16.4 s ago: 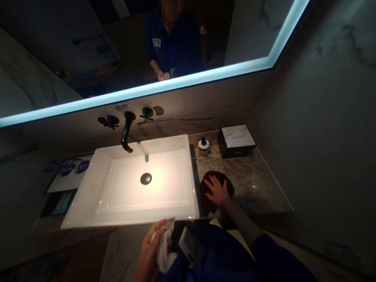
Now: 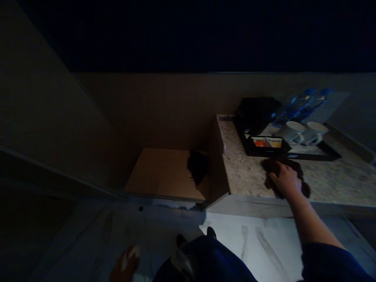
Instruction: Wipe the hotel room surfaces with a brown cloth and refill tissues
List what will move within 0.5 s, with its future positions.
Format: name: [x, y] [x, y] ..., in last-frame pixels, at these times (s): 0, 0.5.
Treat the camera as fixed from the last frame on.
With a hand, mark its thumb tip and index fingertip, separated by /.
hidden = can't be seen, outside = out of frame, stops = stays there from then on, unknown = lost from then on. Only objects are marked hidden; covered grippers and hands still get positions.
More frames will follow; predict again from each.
brown cloth: [286, 177] [299, 176]
right hand: [268, 171]/[273, 163] [263, 181]/[267, 164]

